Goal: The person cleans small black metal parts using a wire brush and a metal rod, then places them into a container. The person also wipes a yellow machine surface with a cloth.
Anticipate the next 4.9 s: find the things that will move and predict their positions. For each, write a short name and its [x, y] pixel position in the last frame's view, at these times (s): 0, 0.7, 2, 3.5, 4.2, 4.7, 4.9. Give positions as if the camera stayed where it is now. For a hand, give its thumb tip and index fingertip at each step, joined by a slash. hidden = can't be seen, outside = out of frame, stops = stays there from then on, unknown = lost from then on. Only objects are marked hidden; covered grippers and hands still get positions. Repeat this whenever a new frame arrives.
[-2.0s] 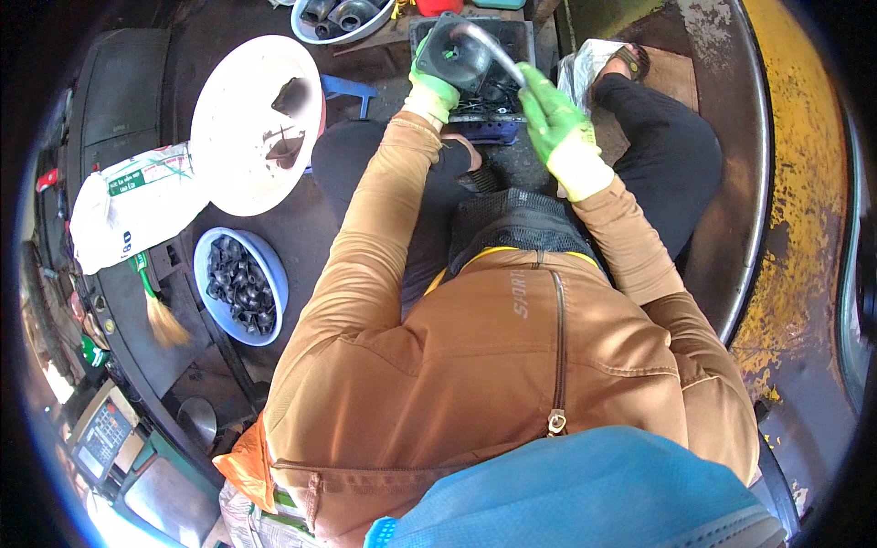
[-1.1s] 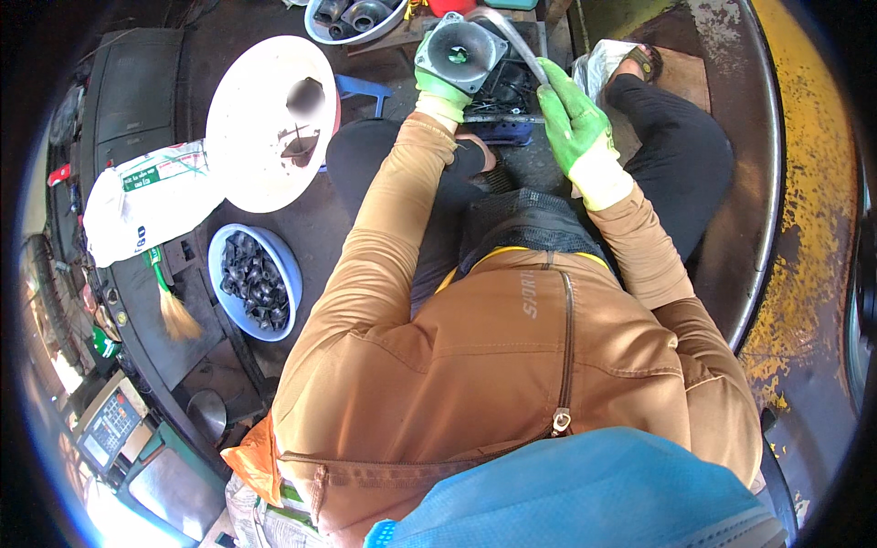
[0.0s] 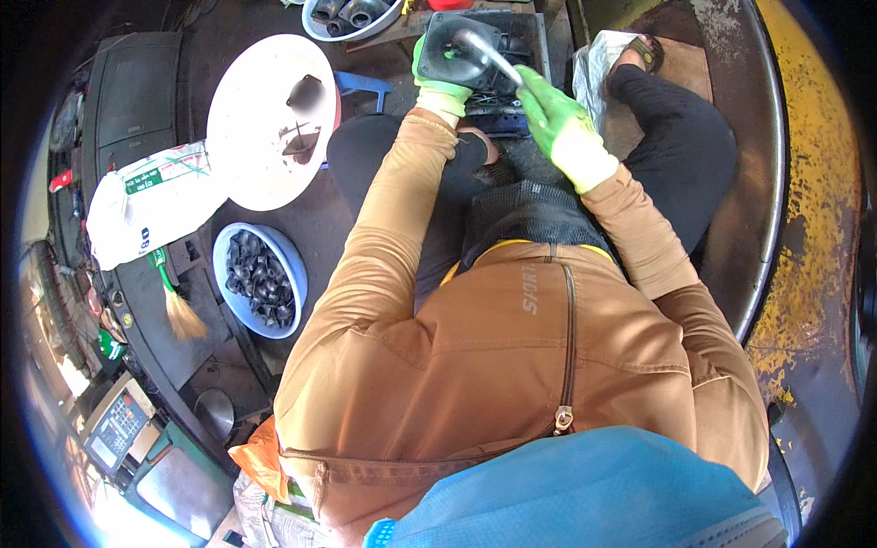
L-shaped metal rod: [502, 63] [511, 56] [520, 59] [580, 79] [552, 63] [516, 59] [521, 50]
black square horn part: hidden hidden hidden [495, 75] [511, 48] [478, 48] [480, 52]
left hand: [490, 51]/[476, 34] [488, 46]/[475, 28] [490, 42]/[476, 25] [503, 77]/[487, 70] [518, 82]/[498, 60] [499, 56]/[485, 38] [501, 57]/[485, 40]
right hand: [522, 100]/[515, 79] [528, 95]/[524, 67] [536, 96]/[525, 67] [582, 76]/[561, 66] [529, 60]/[530, 60] [527, 83]/[527, 71] [533, 81]/[532, 61]

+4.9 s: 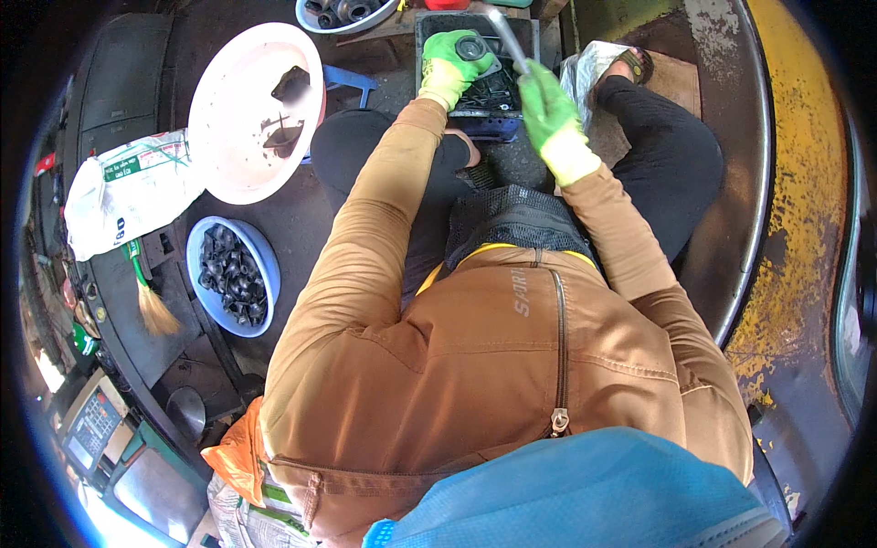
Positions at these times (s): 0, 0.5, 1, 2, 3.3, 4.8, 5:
L-shaped metal rod: [517, 55] [545, 50] [544, 53] [500, 69] [502, 69] [571, 76] [576, 82]
black square horn part: [473, 53] [475, 57] [469, 52] [468, 49] [463, 43] [367, 1] hidden
left hand: [493, 60]/[479, 42] [494, 66]/[480, 45] [471, 33]/[474, 29] [498, 47]/[484, 28] [487, 36]/[477, 18] [378, 7]/[377, 9] [445, 23]/[442, 19]
right hand: [526, 87]/[527, 66] [533, 84]/[531, 67] [541, 80]/[541, 61] [515, 93]/[513, 66] [517, 93]/[516, 70] [574, 71]/[554, 57] [581, 75]/[562, 62]

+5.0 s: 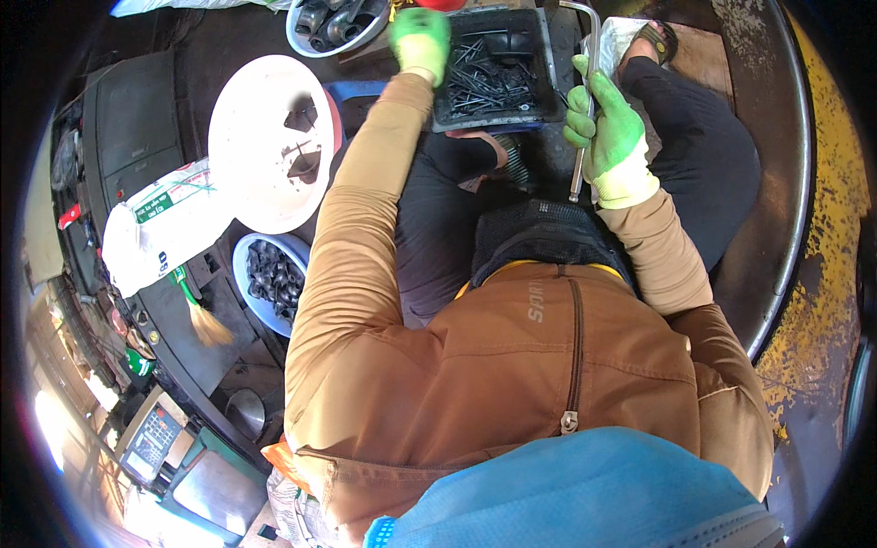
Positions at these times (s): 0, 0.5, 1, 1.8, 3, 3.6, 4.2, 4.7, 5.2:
L-shaped metal rod: [591, 85] [584, 87] [562, 68] [515, 78] [506, 81] [539, 59] [498, 79] [500, 88] [507, 75]
black square horn part: [510, 44] [493, 59] [494, 65] [478, 63] [467, 65] [451, 62] [456, 69] [466, 65] [452, 66]
left hand: [444, 25]/[440, 20] [487, 42]/[488, 35] [490, 82]/[484, 45] [505, 64]/[485, 41] [490, 49]/[477, 26] [472, 52]/[461, 27] [492, 59]/[475, 38] [482, 55]/[469, 33] [488, 63]/[459, 34]
right hand: [594, 77]/[572, 63] [582, 70]/[573, 63] [542, 63]/[539, 59] [530, 98]/[534, 84] [526, 100]/[525, 80] [535, 101]/[527, 77] [514, 108]/[513, 92] [525, 113]/[523, 90] [525, 110]/[523, 87]

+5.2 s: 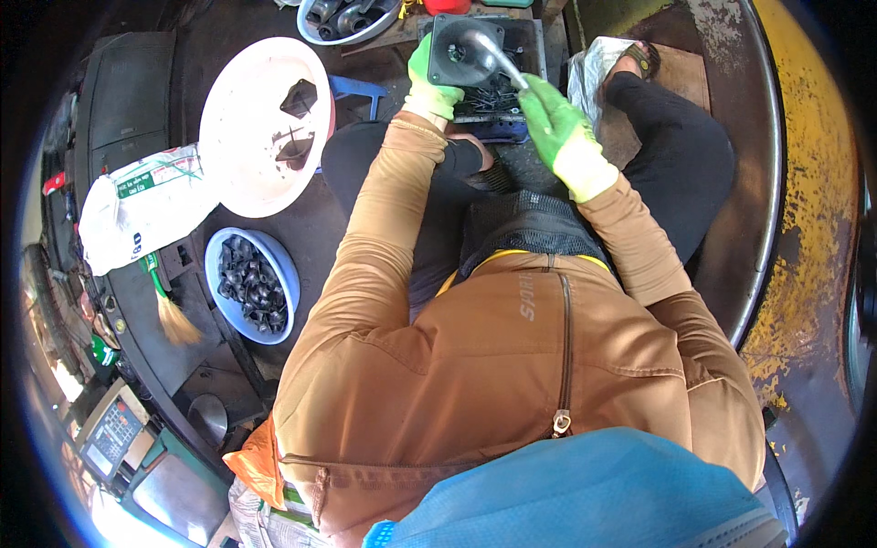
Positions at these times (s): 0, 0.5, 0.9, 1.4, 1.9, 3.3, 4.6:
L-shaped metal rod: [508, 67] [501, 78] [515, 61] [507, 63] [509, 59] [532, 69] outside
black square horn part: [462, 52] [472, 60] [472, 50] [448, 52] [450, 54] [329, 3] hidden
left hand: [488, 61]/[465, 32] [489, 64]/[474, 34] [487, 54]/[483, 32] [481, 43]/[463, 26] [486, 49]/[466, 25] [340, 4]/[327, 7] [416, 25]/[441, 18]
right hand: [523, 99]/[521, 80] [520, 100]/[518, 89] [531, 86]/[528, 70] [522, 95]/[518, 74] [521, 93]/[518, 70] [537, 84]/[524, 78] outside

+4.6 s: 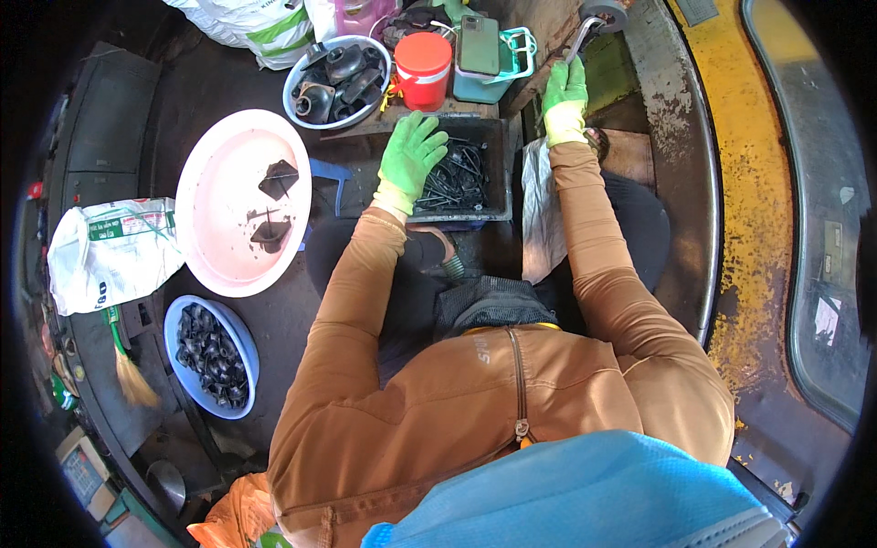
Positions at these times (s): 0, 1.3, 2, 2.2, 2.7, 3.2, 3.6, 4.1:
left hand: [399, 123]/[420, 116] [398, 160]/[408, 156] [402, 167]/[379, 159] [403, 164]/[375, 158] [406, 167]/[382, 156] [442, 184]/[420, 169] [402, 193]/[404, 184] [399, 192]/[405, 192]
right hand: [558, 66]/[565, 59] [547, 39]/[555, 42] [537, 125]/[538, 127] [504, 176]/[502, 176] [509, 165]/[509, 166] [661, 194]/[655, 178] [641, 226]/[630, 210] [681, 273]/[677, 248]

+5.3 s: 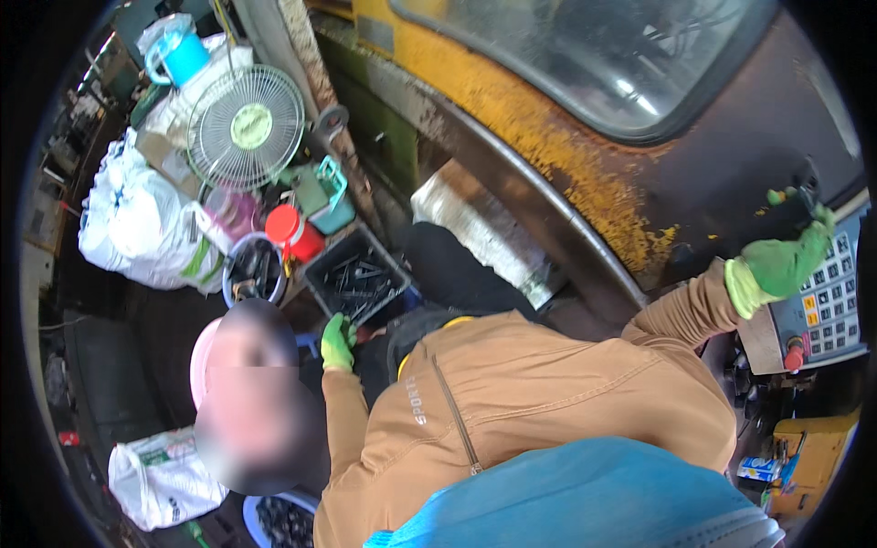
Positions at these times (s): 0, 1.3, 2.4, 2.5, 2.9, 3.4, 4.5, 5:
black square horn part: hidden hidden [414, 111] [404, 126] [257, 359] stops
yellow sliding machine door: [610, 130] outside outside outside outside outside [652, 123] [635, 157]
left hand: [338, 314]/[344, 313] [292, 328]/[298, 323] [411, 139]/[414, 110] [423, 153]/[403, 123] [267, 368]/[263, 370] [331, 272]/[335, 264] [373, 214]/[368, 213] [312, 288]/[323, 286]
right hand: [815, 226]/[819, 201] [670, 10]/[681, 15] [482, 104]/[448, 102] [472, 116]/[439, 116] outside outside [750, 182]/[809, 195] [476, 260]/[485, 211]

